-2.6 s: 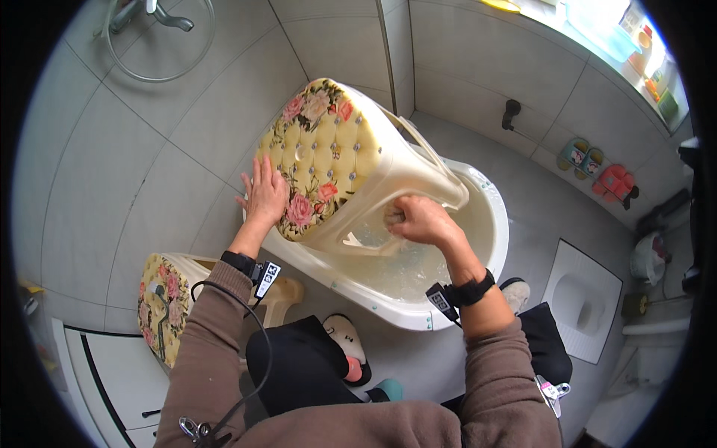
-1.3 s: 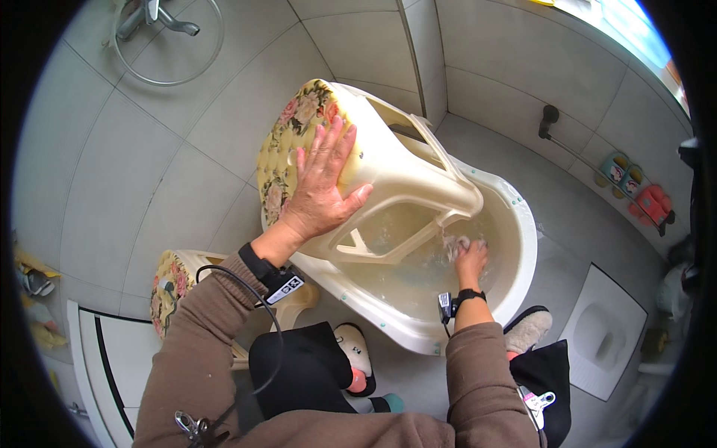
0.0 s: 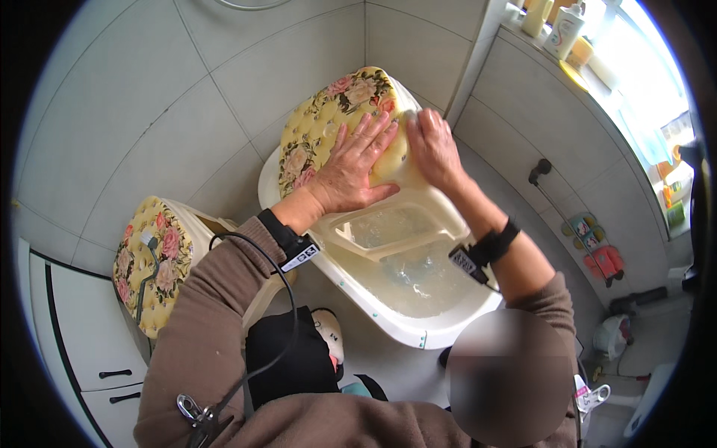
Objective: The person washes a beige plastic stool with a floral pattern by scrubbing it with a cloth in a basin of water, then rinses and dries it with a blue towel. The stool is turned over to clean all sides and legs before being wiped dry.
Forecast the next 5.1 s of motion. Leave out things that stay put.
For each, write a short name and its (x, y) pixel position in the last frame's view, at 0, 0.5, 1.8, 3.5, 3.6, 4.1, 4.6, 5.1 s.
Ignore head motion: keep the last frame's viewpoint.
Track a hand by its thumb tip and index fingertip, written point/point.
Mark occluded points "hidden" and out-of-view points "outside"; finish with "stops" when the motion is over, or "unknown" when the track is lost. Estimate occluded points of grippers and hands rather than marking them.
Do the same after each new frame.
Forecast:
beige plastic stool with floral seat: (364, 162) (380, 171) (376, 161) (386, 190) (385, 195) (402, 202) (386, 181) (392, 179)
small grayish-white washcloth: (412, 119) (413, 264) (417, 89) (382, 181) (382, 181) (469, 214) (448, 241) (449, 264)
left hand: (395, 193)/(400, 129) (363, 189)/(380, 129) (394, 167)/(389, 112) (331, 193)/(332, 125) (350, 185)/(337, 116) (387, 173)/(378, 95) (382, 159)/(356, 92) (374, 138)/(346, 82)
right hand: (410, 120)/(417, 123) (405, 276)/(407, 263) (414, 101)/(416, 88) (359, 177)/(367, 154) (354, 187)/(358, 166) (447, 216)/(460, 205) (441, 250)/(450, 247) (444, 273)/(444, 268)

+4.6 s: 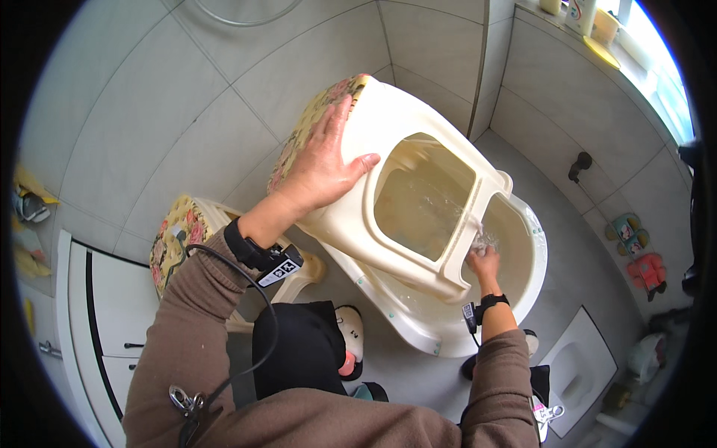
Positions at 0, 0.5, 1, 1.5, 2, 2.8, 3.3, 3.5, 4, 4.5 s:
beige plastic stool with floral seat: (381, 179) (394, 177) (395, 174) (389, 178) (402, 202) (367, 190) (363, 190) (364, 191) (379, 210) (336, 216)
small grayish-white washcloth: (482, 243) (482, 267) (484, 164) (446, 231) (487, 260) (420, 110) (463, 123) (488, 189) (467, 162) (403, 153)
left hand: (375, 156)/(344, 93) (370, 136)/(339, 84) (388, 128)/(358, 78) (369, 128)/(343, 81) (356, 182)/(342, 97) (383, 173)/(357, 94) (385, 172)/(362, 96) (374, 176)/(353, 99) (344, 203)/(317, 116) (333, 269)/(298, 191)
right hand: (473, 252)/(484, 249) (476, 277)/(477, 272) (482, 149)/(480, 142) (438, 248)/(437, 229) (474, 272)/(475, 261) (419, 119)/(420, 97) (456, 117)/(463, 117) (488, 175)/(493, 173) (455, 132)/(455, 136) (369, 118)/(382, 132)

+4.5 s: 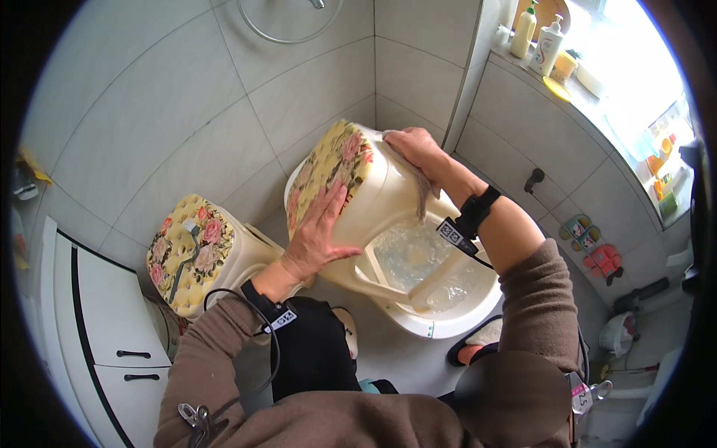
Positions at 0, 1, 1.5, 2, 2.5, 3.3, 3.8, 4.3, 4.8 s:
beige plastic stool with floral seat: (370, 207) (381, 174) (389, 172) (390, 174) (394, 181) (392, 175) (387, 173) (392, 168) (412, 177)
small grayish-white washcloth: (409, 166) (395, 188) (428, 119) (423, 169) (434, 286) (397, 288) (423, 147) (432, 103) (433, 192)
left hand: (361, 253)/(343, 186) (387, 157)/(388, 135) (400, 160)/(406, 138) (398, 151)/(403, 132) (392, 149)/(400, 130) (399, 153)/(401, 133) (403, 154)/(403, 134) (410, 163)/(408, 136) (422, 174)/(407, 134)
right hand: (388, 138)/(392, 150) (392, 196)/(409, 168) (431, 102)/(441, 98) (420, 172)/(427, 158) (437, 286)/(438, 273) (389, 286)/(388, 277) (415, 140)/(424, 132) (427, 94)/(434, 95) (422, 194)/(434, 189)

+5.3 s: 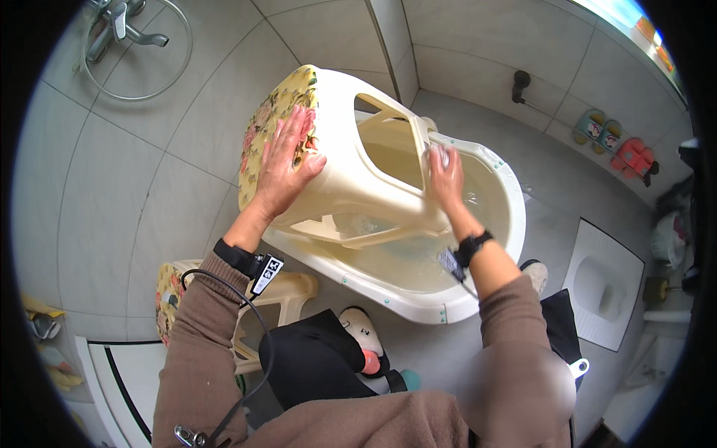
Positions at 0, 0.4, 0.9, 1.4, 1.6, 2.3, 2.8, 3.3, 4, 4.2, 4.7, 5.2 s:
beige plastic stool with floral seat: (334, 157) (325, 157) (325, 158) (341, 160) (340, 162) (331, 183) (317, 134) (616, 140) (602, 283) (562, 305) (475, 284) (471, 291)
small grayish-white washcloth: (438, 157) (437, 148) (444, 210) (447, 214) (453, 246) (284, 169) stops
left hand: (324, 159)/(302, 109) (330, 156)/(306, 110) (351, 151)/(318, 103) (349, 148)/(316, 100) (349, 146)/(317, 98) (329, 207)/(295, 160) (183, 190)/(234, 159) (363, 101)/(418, 74) (465, 215)/(516, 186) (435, 242)/(484, 213) (363, 216)/(407, 190) (367, 209)/(383, 180)
right hand: (432, 153)/(441, 150) (420, 150)/(431, 145) (419, 210)/(432, 205) (431, 220)/(448, 214) (446, 241)/(454, 234) (416, 120)/(393, 131) unknown

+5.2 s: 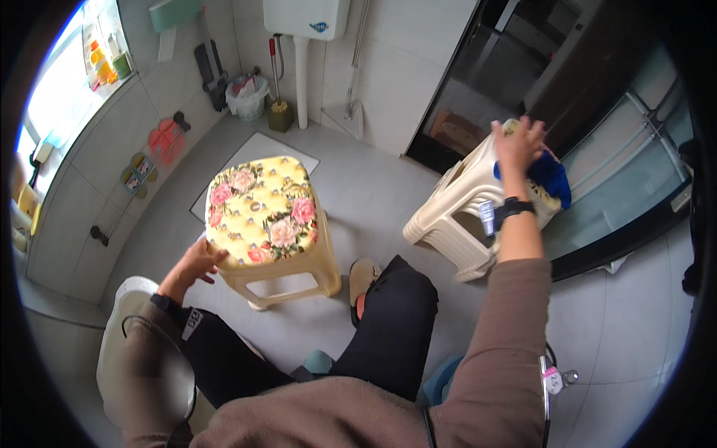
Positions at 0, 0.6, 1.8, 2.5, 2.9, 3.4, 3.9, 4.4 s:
beige plastic stool with floral seat: (269, 224) (266, 226) (263, 216) (267, 213) (255, 263) (247, 268) (248, 274) (249, 264)
blue towel: (547, 177) (512, 168) (232, 166) (225, 232) (232, 181) (232, 256) (219, 218) (225, 228)
left hand: (228, 250)/(218, 248) (227, 243)/(217, 236) (226, 209)/(216, 201) (225, 201)/(237, 194) (217, 227)/(223, 219) (215, 236)/(222, 229) (211, 235)/(216, 223) (211, 239)/(215, 229)
right hand: (499, 126)/(526, 117) (508, 147)/(514, 139) (224, 154)/(239, 134) (235, 236)/(226, 209) (234, 153)/(243, 146) (261, 247)/(257, 227) (222, 191)/(225, 178) (244, 240)/(240, 223)

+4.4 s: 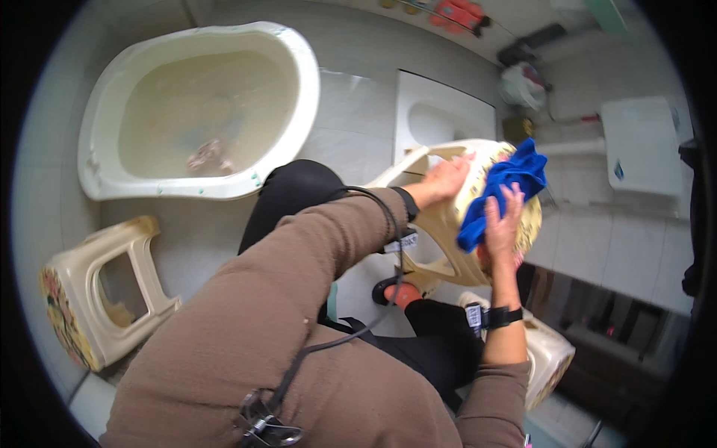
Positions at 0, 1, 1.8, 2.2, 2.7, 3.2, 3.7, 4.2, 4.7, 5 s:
beige plastic stool with floral seat: (465, 213) (487, 212) (502, 217) (504, 215) (504, 208) (496, 207) (498, 205) (507, 225) (519, 237) (507, 233)
blue towel: (504, 188) (522, 215) (523, 184) (519, 233) (519, 245) (512, 161) (513, 206) (547, 233) (549, 248) (532, 235)
left hand: (468, 160)/(473, 152) (487, 160)/(481, 136) (498, 192)/(507, 161) (506, 189)/(512, 161) (508, 173)/(496, 141) (498, 152)/(493, 145) (483, 121)/(483, 137) (513, 170)/(502, 183) (533, 209)/(534, 216) (505, 195)/(502, 205)
right hand: (489, 202)/(502, 188) (521, 210)/(537, 205) (545, 170)/(553, 176) (542, 235)/(543, 243) (499, 227)/(523, 213) (511, 137)/(526, 126) (480, 248)/(496, 230) (563, 228)/(573, 227) (559, 239)/(571, 230) (567, 219)/(571, 210)

